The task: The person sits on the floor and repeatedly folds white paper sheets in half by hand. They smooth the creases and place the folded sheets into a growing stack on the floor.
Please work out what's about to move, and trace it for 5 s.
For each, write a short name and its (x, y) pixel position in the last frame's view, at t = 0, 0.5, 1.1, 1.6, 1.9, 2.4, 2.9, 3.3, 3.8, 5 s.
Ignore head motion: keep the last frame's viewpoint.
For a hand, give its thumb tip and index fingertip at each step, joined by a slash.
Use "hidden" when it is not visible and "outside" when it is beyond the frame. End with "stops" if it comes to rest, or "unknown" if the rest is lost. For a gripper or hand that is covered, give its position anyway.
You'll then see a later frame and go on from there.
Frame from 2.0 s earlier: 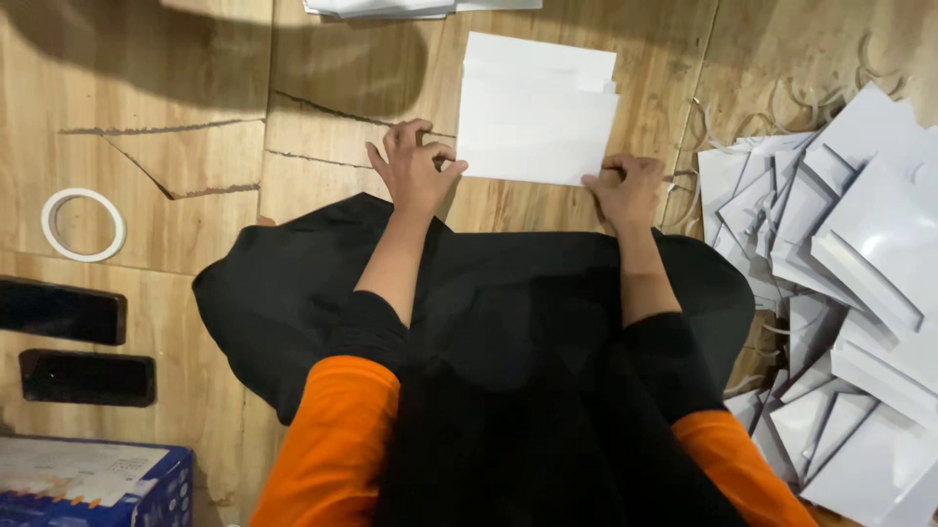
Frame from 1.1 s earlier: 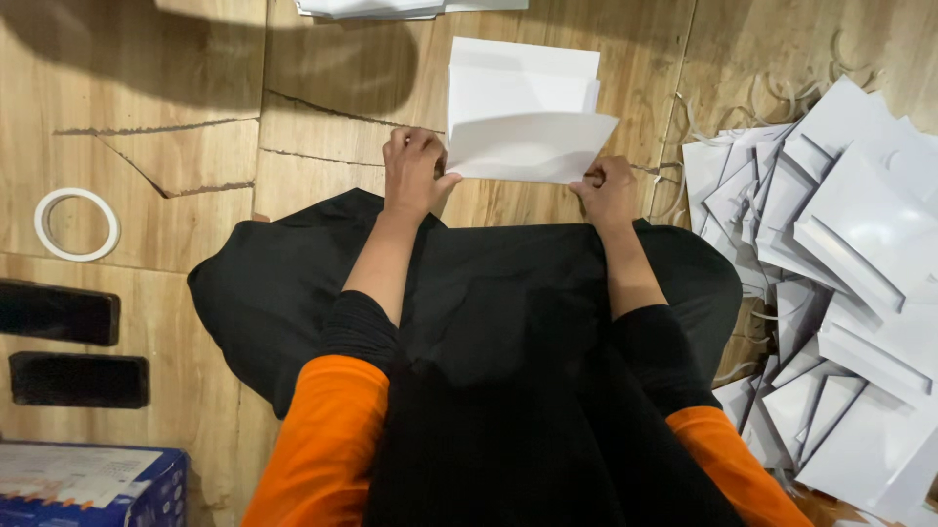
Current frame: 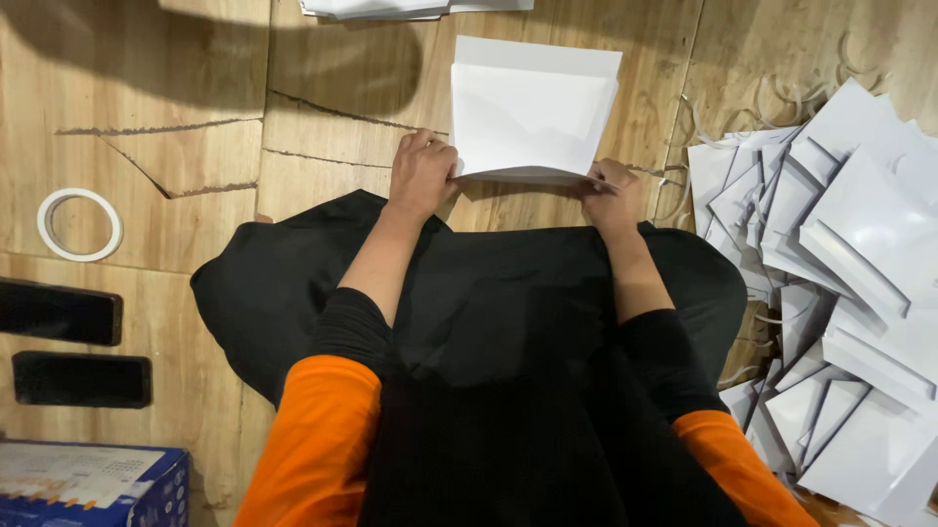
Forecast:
white paper folder sheet: (532, 117) (532, 128) (532, 129) (522, 123) (507, 120) (511, 133) (524, 155) (531, 155) (539, 140) (533, 157)
left hand: (456, 177)/(447, 176) (453, 174)/(447, 181) (451, 173)/(445, 183) (434, 192)/(459, 138) (573, 146)/(599, 121) (528, 160)/(569, 144) (454, 175)/(443, 128) (457, 167)/(460, 147) (456, 139)/(470, 106) (451, 141)/(488, 89)
right hand: (583, 181)/(593, 185) (591, 180)/(597, 170) (586, 182)/(586, 185) (588, 185)/(587, 185) (591, 189)/(580, 187) (581, 191)/(579, 193) (583, 202)/(586, 197) (604, 200)/(593, 195) (605, 181)/(598, 158) (599, 164)/(602, 139)

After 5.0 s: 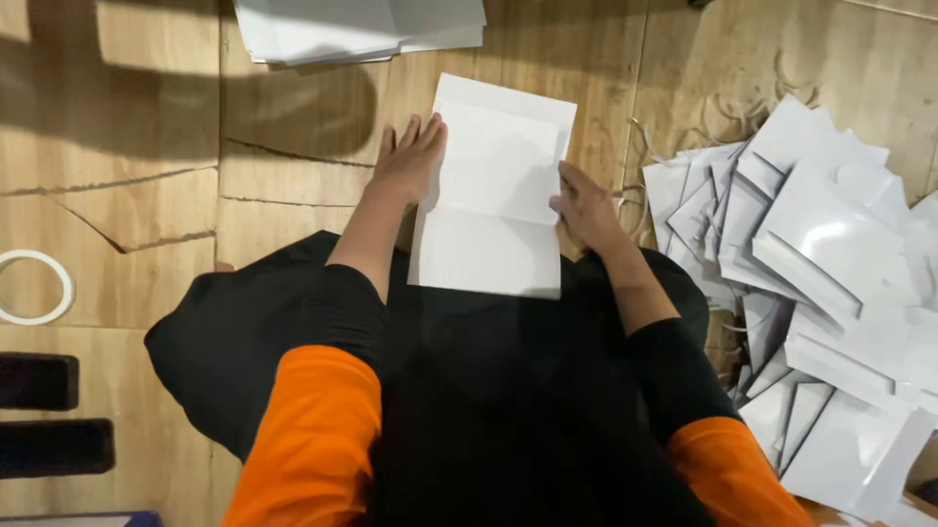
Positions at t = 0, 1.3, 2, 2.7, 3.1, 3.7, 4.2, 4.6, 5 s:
white paper folder sheet: (494, 187) (499, 152) (497, 143) (496, 145) (499, 149) (504, 151) (473, 144) stops
left hand: (411, 178)/(443, 126) (429, 216)/(426, 193) (428, 198)/(416, 191) (432, 198)/(424, 149) (434, 202)/(432, 142) (435, 201)/(416, 117) (525, 205)/(523, 166) (529, 211)/(535, 180) (518, 199)/(523, 171)
right hand: (559, 190)/(559, 165) (565, 205)/(555, 187) (533, 202)/(579, 178) (464, 199)/(497, 125) (421, 171)/(480, 112) (499, 134)/(533, 105) (538, 192)/(543, 178) (547, 148)/(567, 152) (517, 194)/(559, 160)

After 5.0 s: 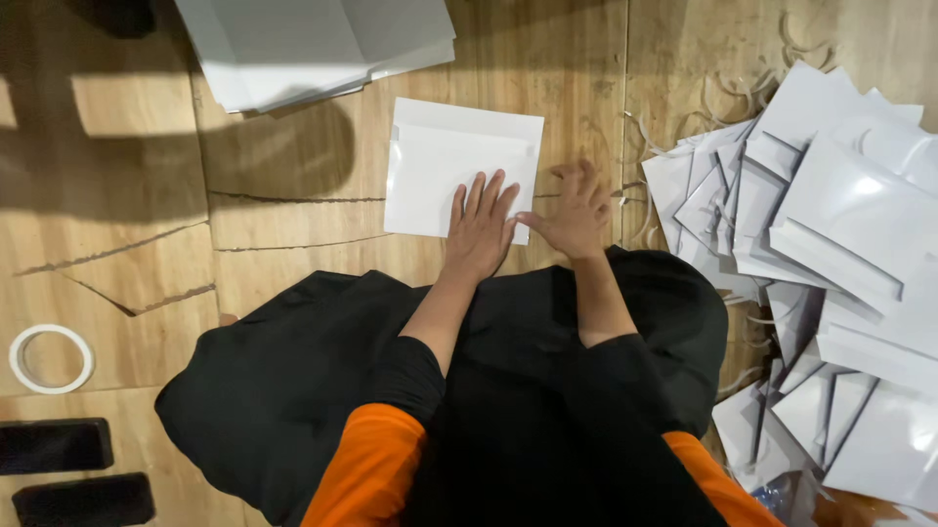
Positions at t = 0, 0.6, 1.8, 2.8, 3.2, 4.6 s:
white paper folder sheet: (463, 170) (463, 166) (532, 239) (922, 309) (910, 313) (910, 313)
white paper folder sheet with blue print: (318, 41) (318, 41) (318, 41) (318, 41) (318, 41) (415, 84)
left hand: (516, 218)/(518, 188) (513, 220)/(512, 181) (462, 283)/(474, 280) (408, 288)/(398, 301) (409, 290)/(400, 293) (403, 187)/(399, 188)
right hand: (513, 216)/(554, 173) (525, 166)/(570, 149) (484, 271)/(477, 252) (865, 326)/(917, 351) (706, 225)/(788, 171) (508, 221)/(501, 199)

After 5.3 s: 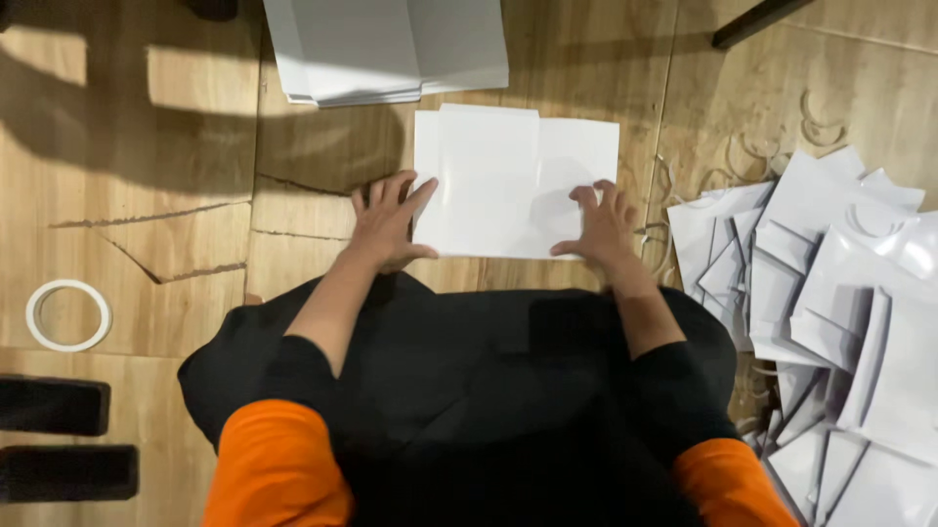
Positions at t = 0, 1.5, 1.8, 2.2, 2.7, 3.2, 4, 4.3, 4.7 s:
white paper folder sheet with blue print: (516, 183) (505, 214) (503, 211) (504, 208) (500, 188) (499, 189) (499, 184) (503, 167) (568, 172)
thin white tape backing strip: hidden (537, 146) (553, 145) (627, 145) hidden hidden hidden hidden hidden
left hand: (444, 258)/(436, 183) (488, 186)/(475, 146) (488, 185)/(476, 144) (486, 184)/(473, 142) (510, 265)/(495, 219) (503, 259)/(492, 223) (500, 266)/(497, 253) (492, 221)/(485, 217) (462, 218)/(467, 199)
right hand: (546, 248)/(570, 197) (548, 141)/(552, 146) (571, 123)/(561, 121) (659, 143)/(657, 138) (540, 255)/(542, 248) (525, 263)/(526, 259) (531, 257)/(533, 249) (761, 247)/(780, 245) (663, 237)/(666, 216)

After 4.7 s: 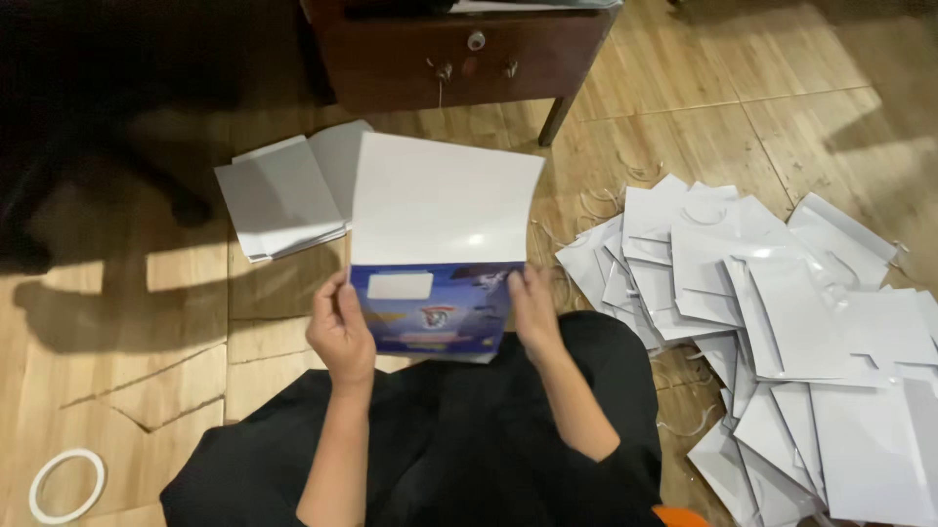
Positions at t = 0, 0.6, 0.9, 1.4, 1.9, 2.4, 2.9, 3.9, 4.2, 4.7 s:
white paper folder sheet with blue print: (440, 249) (447, 283) (444, 296) (433, 271) (431, 271) (442, 274) (446, 277) (419, 284) stops
left hand: (347, 284)/(350, 273) (373, 296)/(376, 293) (389, 339)/(389, 328) (388, 322)/(378, 326) (387, 323)/(375, 324) (389, 321)/(375, 289) (393, 322)/(368, 272) (464, 302)/(454, 275) (469, 306)/(462, 280) (460, 308)/(455, 296)
right hand: (515, 268)/(518, 257) (496, 272)/(495, 268) (495, 304)/(491, 294) (483, 295)/(501, 283) (460, 298)/(504, 250) (386, 313)/(408, 274) (383, 285)/(415, 251) (475, 294)/(485, 282) (460, 255)/(480, 247) (458, 255)/(484, 247)

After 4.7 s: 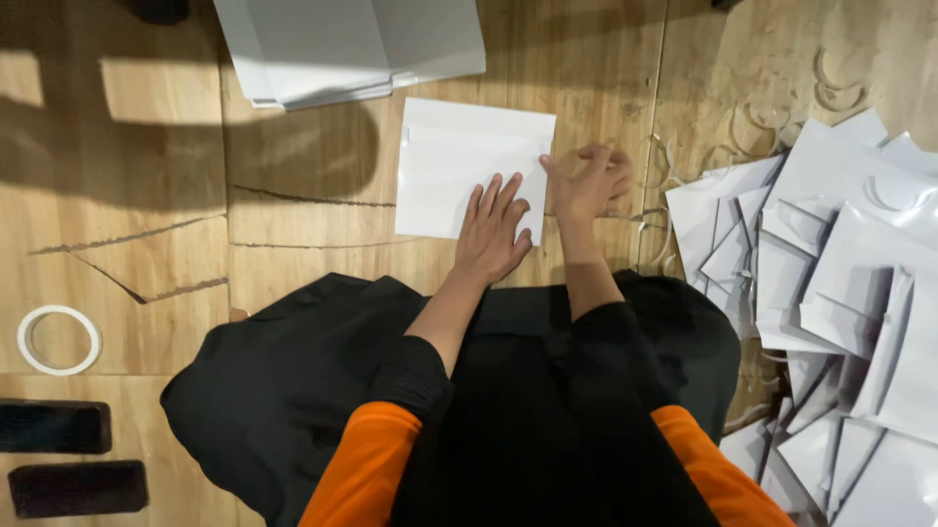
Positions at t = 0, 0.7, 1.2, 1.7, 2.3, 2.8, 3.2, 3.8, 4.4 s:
white paper folder sheet with blue print: (475, 171) (472, 196) (875, 205) (858, 230) stops
white paper folder sheet: (352, 47) (352, 47) (352, 47) outside outside outside (510, 178) (511, 185) (487, 201)
left hand: (529, 233)/(525, 212) (516, 233)/(513, 204) (360, 106)/(362, 92) (324, 136)/(328, 115) (326, 77)/(326, 88) (303, 41)/(287, 42) (472, 243)/(471, 240) (423, 259)/(414, 177) (480, 185)/(461, 133)
right hand: (544, 158)/(583, 156) (519, 227)/(544, 218) (759, 249)/(750, 260) (611, 217)/(620, 209) (596, 214)/(600, 205) (592, 210)/(596, 200) (487, 249)/(493, 239) (520, 248)/(545, 190) (481, 163)/(479, 142)

